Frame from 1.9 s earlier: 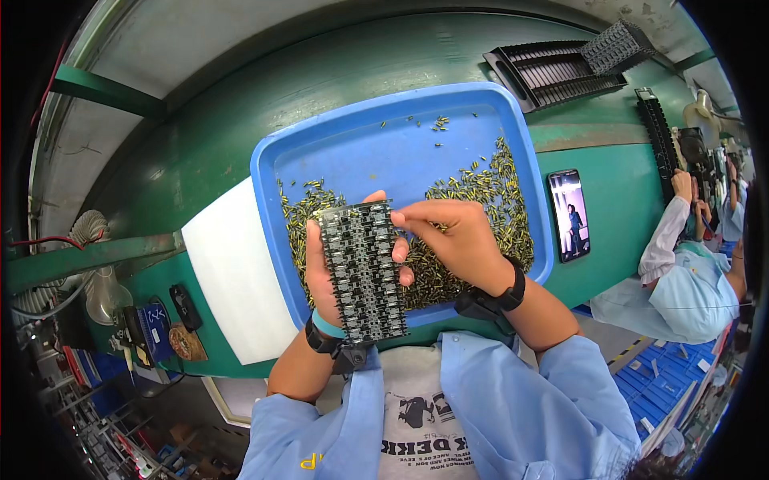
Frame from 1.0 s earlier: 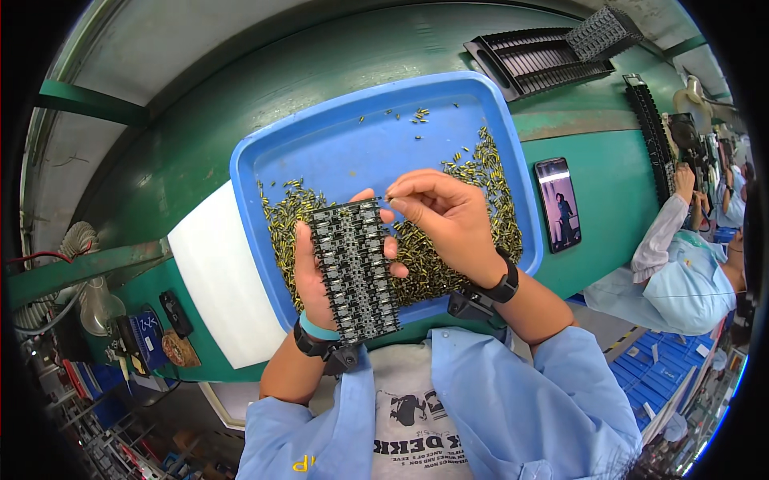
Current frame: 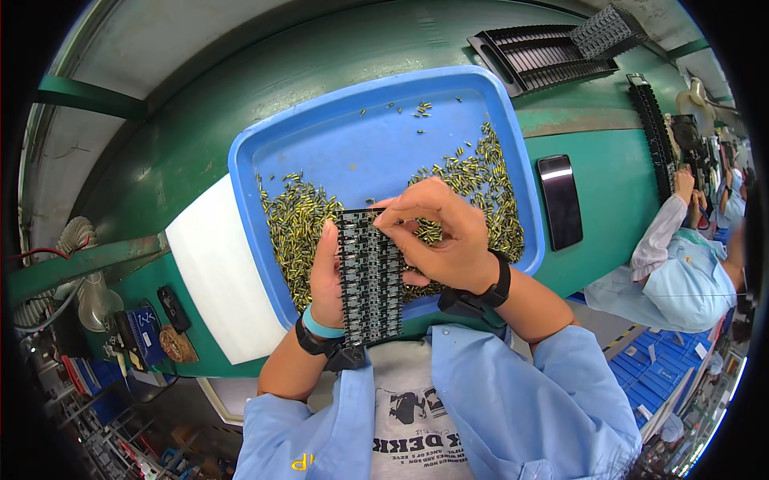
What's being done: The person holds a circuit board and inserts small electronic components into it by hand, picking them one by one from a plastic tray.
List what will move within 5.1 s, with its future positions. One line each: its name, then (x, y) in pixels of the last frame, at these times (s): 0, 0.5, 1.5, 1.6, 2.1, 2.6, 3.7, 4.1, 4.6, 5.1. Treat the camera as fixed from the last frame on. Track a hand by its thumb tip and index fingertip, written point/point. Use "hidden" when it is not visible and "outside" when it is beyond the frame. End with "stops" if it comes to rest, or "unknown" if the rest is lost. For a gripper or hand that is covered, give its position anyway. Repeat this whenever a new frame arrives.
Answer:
dark green circuit board panel: (371, 277) (371, 278) (370, 279) (370, 279) (372, 279) (374, 279) (343, 278) (341, 282) (333, 271) (334, 265)
left hand: (322, 219)/(390, 209) (323, 218)/(397, 212) (321, 217)/(396, 213) (321, 217)/(396, 213) (324, 219)/(401, 216) (331, 217)/(395, 205) (282, 221)/(369, 195) (270, 235)/(351, 192) (261, 227)/(336, 182) (264, 221)/(338, 179)
right hand: (393, 226)/(393, 202) (389, 226)/(391, 216) (392, 225)/(405, 224) (393, 226)/(407, 227) (397, 225)/(409, 234) (397, 239)/(396, 243) (395, 203)/(391, 173) (386, 262)/(379, 258) (390, 237)/(379, 197) (390, 222)/(392, 166)

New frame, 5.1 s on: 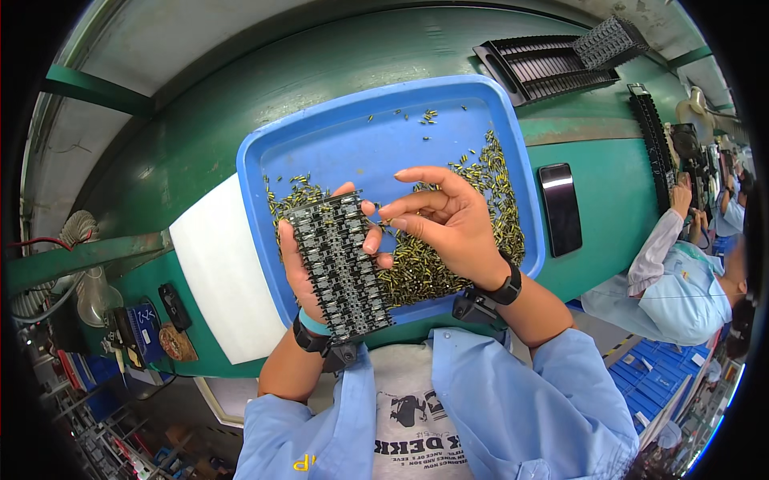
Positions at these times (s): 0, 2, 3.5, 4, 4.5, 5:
dark green circuit board panel: (340, 266) (373, 277) (342, 277) (336, 265) (356, 268) (367, 273)
left hand: (273, 221)/(346, 183) (331, 214)/(396, 204) (274, 232)/(349, 188) (267, 222)/(337, 180) (297, 214)/(367, 188) (323, 212)/(390, 201)
right hand: (396, 226)/(400, 172) (392, 247)/(373, 243) (390, 266)/(375, 255) (395, 218)/(398, 176) (398, 227)/(409, 176) (387, 241)/(383, 223)

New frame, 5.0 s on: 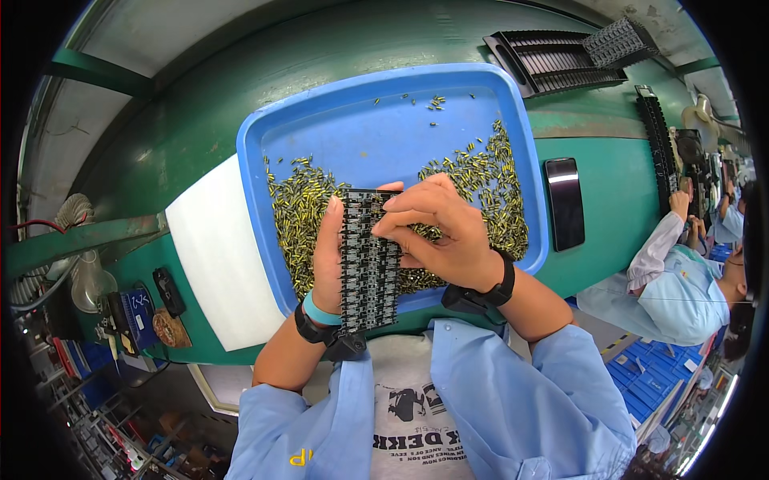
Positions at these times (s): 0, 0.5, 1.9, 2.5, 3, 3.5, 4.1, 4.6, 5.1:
dark green circuit board panel: (370, 259) (372, 261) (373, 260) (373, 259) (369, 257) (355, 251) (340, 254) (335, 241) (345, 243)
left hand: (327, 194)/(396, 185) (333, 197)/(399, 189) (334, 195)/(398, 185) (334, 195)/(397, 185) (319, 195)/(391, 178) (293, 194)/(368, 166) (266, 209)/(342, 164) (270, 200)/(329, 157) (282, 198)/(341, 160)
right hand: (392, 226)/(389, 207) (387, 234)/(387, 215) (391, 238)/(390, 229) (391, 238)/(388, 236) (393, 250)/(371, 243) (400, 241)/(385, 235) (399, 259)/(389, 257) (400, 216)/(401, 210) (406, 217)/(411, 193)

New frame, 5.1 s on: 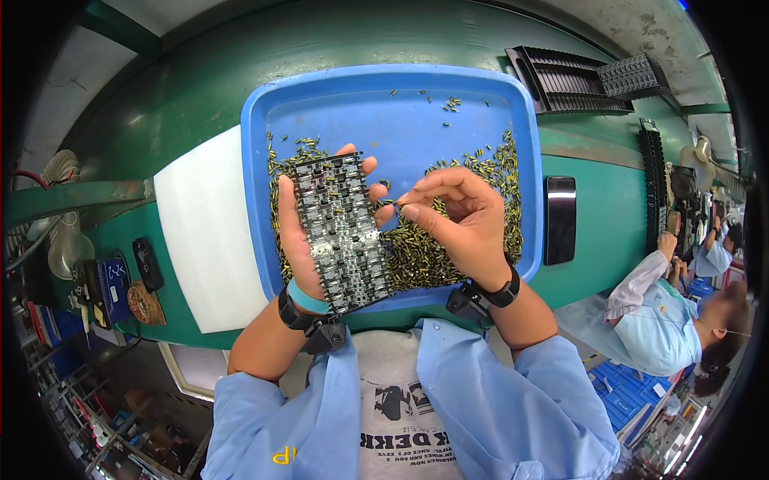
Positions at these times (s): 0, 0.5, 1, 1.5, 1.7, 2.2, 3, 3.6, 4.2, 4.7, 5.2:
dark green circuit board panel: (340, 233) (345, 235) (361, 240) (365, 240) (363, 241) (369, 242) (371, 244) (377, 241) (359, 225) (354, 230) (354, 234)
small black and yellow capacitor: (394, 203) (402, 204) (372, 242) (373, 242) hidden hidden hidden hidden hidden hidden hidden
left hand: (280, 178)/(347, 146) (285, 177)/(357, 150) (294, 188)/(371, 157) (296, 191)/(373, 157) (301, 191)/(374, 157) (316, 188)/(384, 159) (307, 197)/(386, 161) (310, 190)/(388, 161) (285, 171)/(379, 143) (277, 181)/(370, 154) (280, 180)/(371, 154)
right hand: (407, 214)/(416, 189) (410, 209)/(419, 190) (378, 248)/(384, 238) (381, 247)/(384, 244) (380, 250)/(383, 249) (386, 250)/(385, 252) (381, 251)/(401, 229) (381, 246)/(415, 200) (606, 209)/(622, 201) (591, 240)/(613, 226) (612, 244)/(631, 228)

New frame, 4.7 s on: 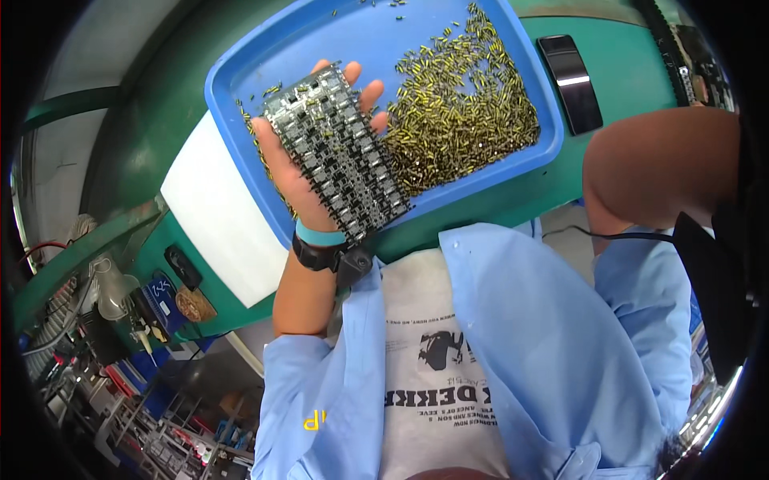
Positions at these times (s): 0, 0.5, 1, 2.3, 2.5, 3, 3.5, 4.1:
dark green circuit board panel: (334, 155) (335, 158) (339, 157) (340, 150) (344, 149) stops
small black and yellow capacitor: hidden hidden hidden (359, 125) (367, 127) (371, 122) (364, 140) (356, 156)
left hand: (242, 140)/(320, 78) (244, 137)/(321, 77) (251, 124)/(329, 66) (264, 124)/(325, 74) (267, 120)/(329, 72) unknown
right hand: (601, 89)/(620, 67) (631, 95)/(643, 73) (629, 111)/(639, 84) (371, 131)/(353, 96) (379, 131)/(368, 94) (379, 122)/(373, 95) (378, 137)/(369, 118) (371, 152)/(361, 140)

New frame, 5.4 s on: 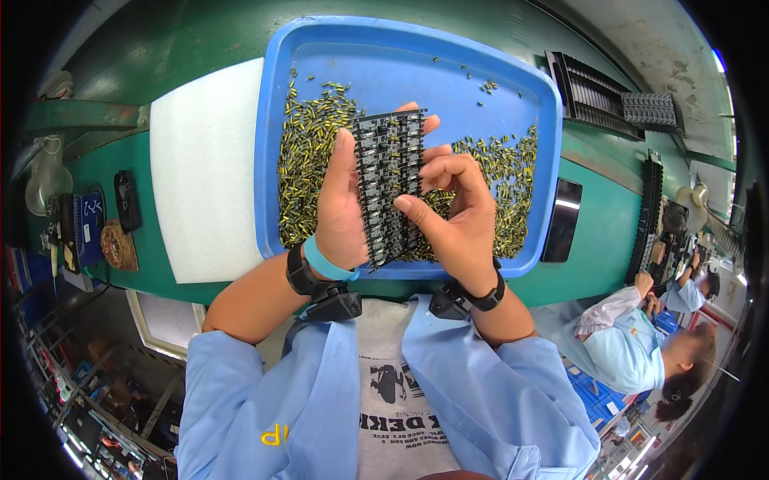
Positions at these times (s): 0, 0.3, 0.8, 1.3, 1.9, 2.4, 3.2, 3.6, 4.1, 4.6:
dark green circuit board panel: (389, 187) (385, 186) (382, 180) (375, 178) (379, 183) (384, 185) (385, 186) (384, 184) (379, 180) (376, 177)
small black and yellow capacitor: hidden hidden hidden (440, 184) (424, 187) (406, 201) (390, 211) hidden hidden hidden
left hand: (331, 126)/(409, 109) (325, 118)/(408, 103) (313, 112)/(399, 92) (310, 114)/(390, 92) (321, 115)/(398, 101) (327, 117)/(403, 104) (328, 119)/(402, 104) (326, 116)/(404, 102) (322, 111)/(401, 94) (312, 110)/(399, 87)
right hand: (398, 204)/(424, 178) (435, 195)/(456, 169) (438, 212)/(434, 206) (444, 193)/(443, 182) (432, 191)/(449, 166) (413, 207)/(442, 179) (405, 213)/(413, 210) (408, 220)/(403, 215) (423, 229)/(423, 222) (425, 237)/(424, 227)

